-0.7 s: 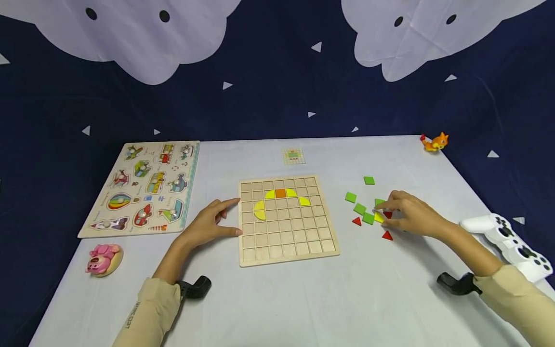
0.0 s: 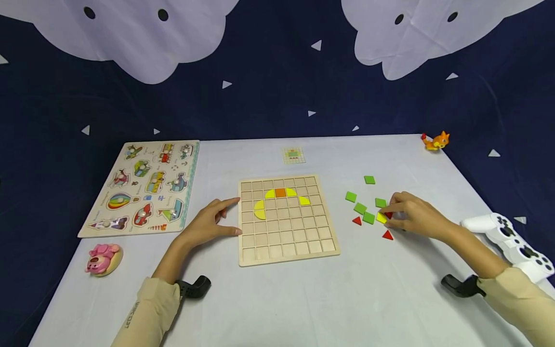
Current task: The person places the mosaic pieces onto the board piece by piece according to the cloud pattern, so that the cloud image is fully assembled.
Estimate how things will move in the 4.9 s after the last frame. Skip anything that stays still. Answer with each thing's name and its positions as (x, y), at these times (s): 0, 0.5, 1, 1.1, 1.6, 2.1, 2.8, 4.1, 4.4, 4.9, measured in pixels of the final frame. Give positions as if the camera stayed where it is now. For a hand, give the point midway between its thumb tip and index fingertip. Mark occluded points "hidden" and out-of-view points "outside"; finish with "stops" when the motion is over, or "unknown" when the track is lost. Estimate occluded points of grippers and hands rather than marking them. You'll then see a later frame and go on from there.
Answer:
yellow quarter-circle tile: (382, 218) (381, 216) (381, 216) (380, 215) (380, 215) (370, 210) (328, 210) (306, 209) stops
right hand: (385, 220) (382, 219) (386, 219) (386, 218) (384, 219) (376, 214) (332, 213) (309, 214) (309, 214) (318, 206)

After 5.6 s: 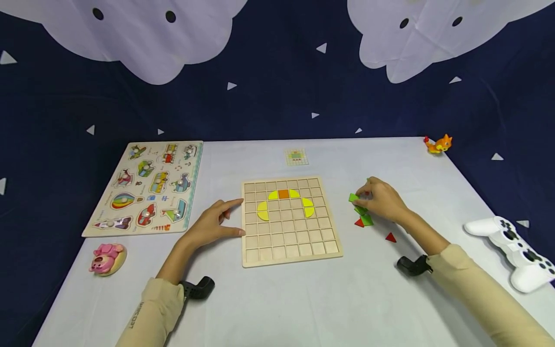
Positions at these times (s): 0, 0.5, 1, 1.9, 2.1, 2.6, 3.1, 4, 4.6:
green square tile: (354, 199) (347, 196) (313, 198) (277, 203) stops
right hand: (356, 200) (350, 199) (316, 200) (278, 206) (277, 207) (275, 206) (328, 182) (377, 185) (365, 186)

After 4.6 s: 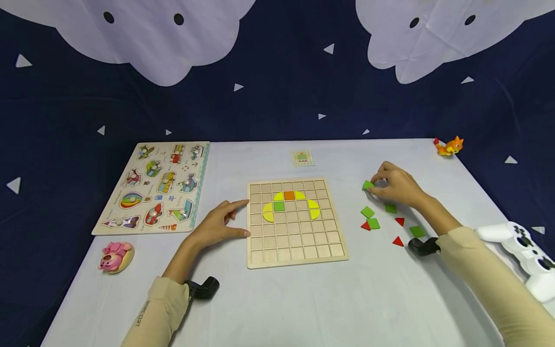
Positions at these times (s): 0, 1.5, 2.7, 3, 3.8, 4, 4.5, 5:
green square tile: (368, 186) (290, 205) stops
green square tile: (368, 212) (368, 212) hidden hidden (367, 211) (367, 211) (359, 208) (339, 205)
right hand: (372, 188) (293, 208) (313, 203) (339, 204) (369, 213) (369, 213) (362, 211) (342, 208)

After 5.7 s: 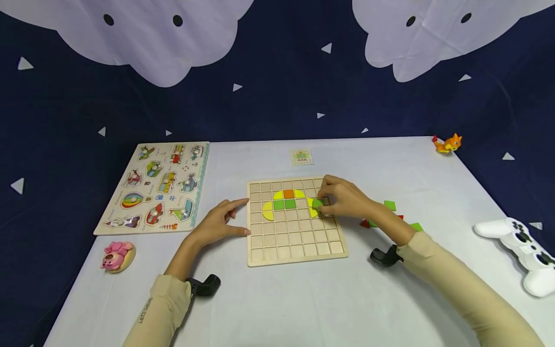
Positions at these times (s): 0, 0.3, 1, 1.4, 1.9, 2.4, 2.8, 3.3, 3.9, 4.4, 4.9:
green square tile: (317, 204) (312, 204) (302, 203) stops
green square tile: (373, 225) (373, 225) (373, 225) (373, 225) (373, 225) (373, 225) (373, 221) (375, 220) (361, 215) (333, 212) (318, 212)
right hand: (319, 207) (313, 208) (304, 205) (303, 206) (321, 205) (355, 215) (370, 222) (377, 223) (364, 218) (335, 215) (319, 216)

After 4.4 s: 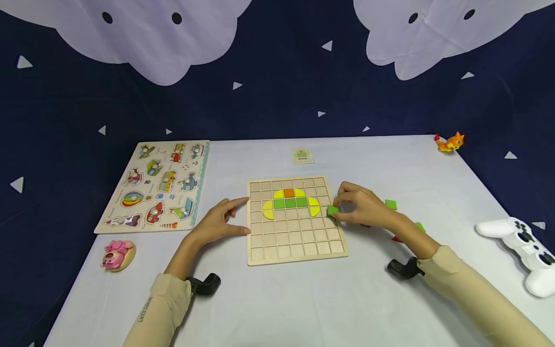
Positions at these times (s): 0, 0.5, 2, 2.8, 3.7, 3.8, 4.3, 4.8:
green square tile: (333, 211) (318, 212) (280, 213) stops
right hand: (335, 214) (319, 215) (282, 217) (302, 206) (380, 203) (384, 203) (393, 206) (387, 206)

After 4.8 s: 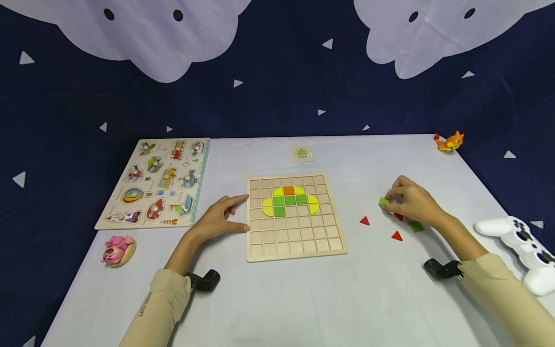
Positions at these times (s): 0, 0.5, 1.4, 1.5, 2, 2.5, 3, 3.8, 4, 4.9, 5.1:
green square tile: (384, 202) (353, 200) (305, 206) (302, 207) (291, 211) stops
green square tile: (416, 227) (416, 227) (416, 227) (416, 227) (416, 227) (416, 227) (416, 227) (416, 227) (416, 225) (405, 218) (389, 215)
right hand: (386, 205) (355, 201) (305, 209) (302, 211) (292, 213) (291, 212) (339, 207) (409, 220) (417, 224) (409, 223) (393, 220)

